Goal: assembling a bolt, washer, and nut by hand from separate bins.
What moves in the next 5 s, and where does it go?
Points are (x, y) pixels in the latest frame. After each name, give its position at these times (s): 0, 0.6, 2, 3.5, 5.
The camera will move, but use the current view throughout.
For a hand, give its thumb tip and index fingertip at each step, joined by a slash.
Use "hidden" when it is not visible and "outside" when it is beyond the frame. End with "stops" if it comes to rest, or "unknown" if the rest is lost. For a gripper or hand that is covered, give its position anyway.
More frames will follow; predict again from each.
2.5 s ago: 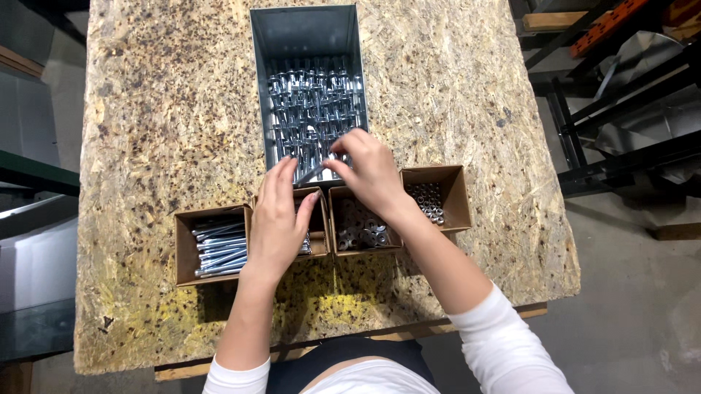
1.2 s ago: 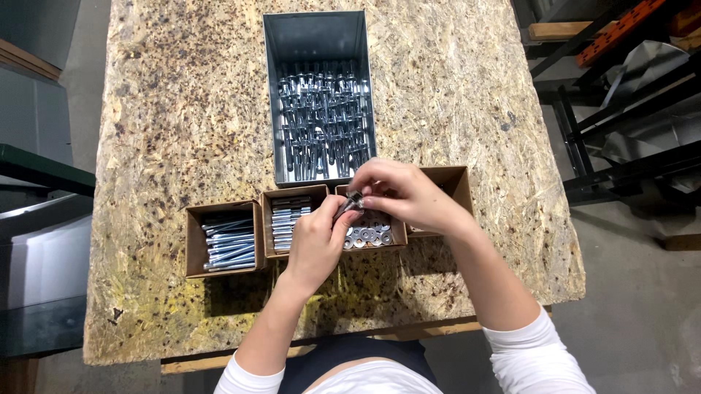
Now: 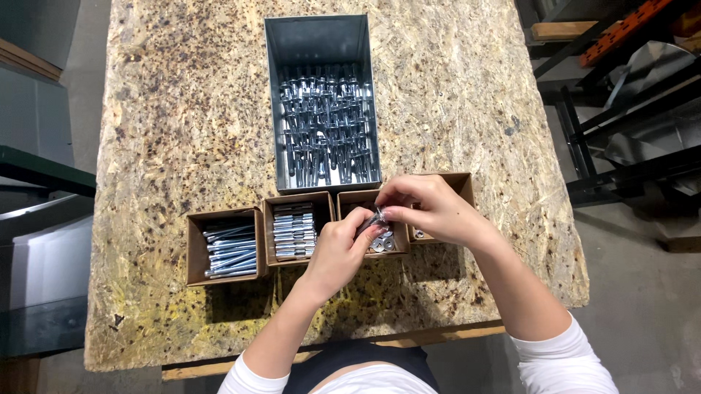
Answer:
long steel bolt: (369, 222) (363, 221) (371, 232) (353, 227) (304, 221)
flat steel washer: (378, 217) (372, 216) (379, 227) (363, 221) hidden
shiny metal anchor sleeve: (369, 222) (362, 223) (370, 234) (351, 230) (303, 222)
left hand: (383, 227)/(377, 228) (377, 230)/(374, 237) (385, 237)/(384, 247) (364, 233)/(362, 247) (316, 231)/(317, 231)
right hand: (381, 213)/(376, 205) (377, 217)/(363, 200) (389, 227)/(385, 226) (430, 225)/(429, 221) (386, 233)/(383, 233)

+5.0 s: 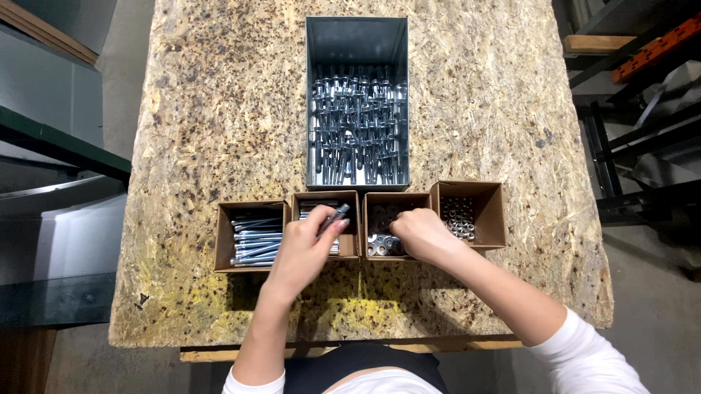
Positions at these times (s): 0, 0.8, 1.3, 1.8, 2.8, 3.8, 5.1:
long steel bolt: (333, 218) (305, 235) (242, 234) (244, 235) hidden hidden hidden
shiny metal anchor sleeve: (332, 219) (310, 232) (319, 239) hidden hidden hidden hidden
left hand: (344, 228)/(345, 228) (312, 240)/(314, 232) (253, 242)/(254, 241) (250, 239)/(250, 237) (251, 230)/(261, 226) (330, 248)/(337, 246) (405, 259)/(394, 253)
right hand: (407, 236)/(404, 237) (314, 237)/(313, 224) (336, 239)/(338, 234) (326, 251)/(330, 243) (356, 222)/(351, 222) (344, 152)/(346, 146) (407, 234)/(404, 232)

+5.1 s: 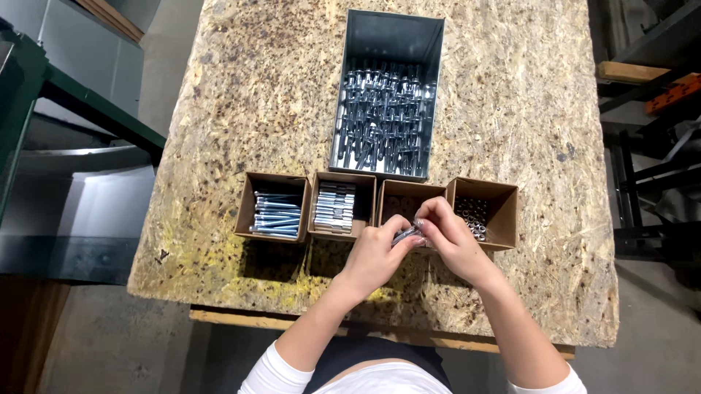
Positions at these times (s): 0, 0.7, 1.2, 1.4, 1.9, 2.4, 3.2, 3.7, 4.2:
long steel bolt: (404, 233) (415, 249) (427, 251) (430, 249) (430, 239) (429, 236) (428, 231) stops
small steel hex nut: (419, 227) (432, 243) (444, 244) (446, 243) (447, 229) (447, 228) (467, 207) hidden hidden
flat steel washer: (416, 228) (427, 243) (439, 245) (442, 244) (442, 232) (440, 229) (436, 229) stops
shiny metal anchor sleeve: (403, 234) (414, 250) (426, 252) (428, 250) (428, 240) (427, 237) hidden hidden hidden
left hand: (419, 241)/(409, 235) (432, 255)/(420, 251) (442, 259)/(427, 254) (444, 256)/(431, 251) (448, 246)/(438, 243) (447, 240)/(439, 241) (433, 230)/(440, 242) (426, 231)/(428, 240) (429, 233)/(430, 242)
right hand: (424, 220)/(421, 218) (435, 242)/(428, 234) (443, 245)/(436, 232) (447, 243)/(440, 232) (451, 232)/(447, 229) (449, 224)/(444, 219) (470, 207)/(459, 202) (447, 230)/(451, 230) (450, 224)/(452, 227)

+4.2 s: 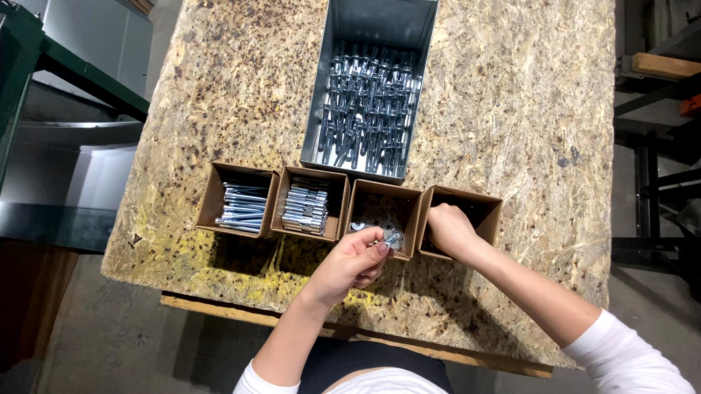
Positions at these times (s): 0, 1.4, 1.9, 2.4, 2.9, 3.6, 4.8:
long steel bolt: (383, 240) (362, 235) (321, 231) (306, 230) (286, 233) (217, 220) hidden
flat steel washer: (393, 238) (375, 228) hidden hidden hidden hidden hidden
shiny metal anchor sleeve: hidden (361, 235) (320, 233) (305, 231) (290, 230) hidden hidden
left hand: (387, 243)/(389, 251) (376, 238)/(370, 232) (335, 236)/(331, 235) (316, 238)/(319, 228) (306, 232)/(290, 218) (227, 217)/(222, 212) (254, 208)/(261, 206)
right hand: (430, 227)/(433, 230) (375, 233)/(363, 216) (383, 236)/(382, 227) (361, 213)/(363, 203) (303, 225)/(298, 218) (318, 222)/(322, 218) (384, 157)/(379, 151)

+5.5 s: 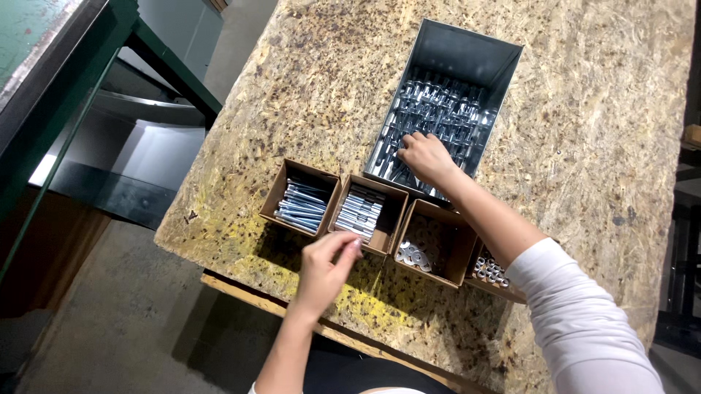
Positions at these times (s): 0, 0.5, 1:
anchor bolt with sleeve, washer and nut: hidden (422, 157) (455, 227)
left hand: (353, 245)/(363, 243) (395, 233)/(400, 224) (453, 240)/(452, 228)
right hand: (408, 158)/(404, 157) (437, 163)/(444, 152) (472, 226)/(468, 213)

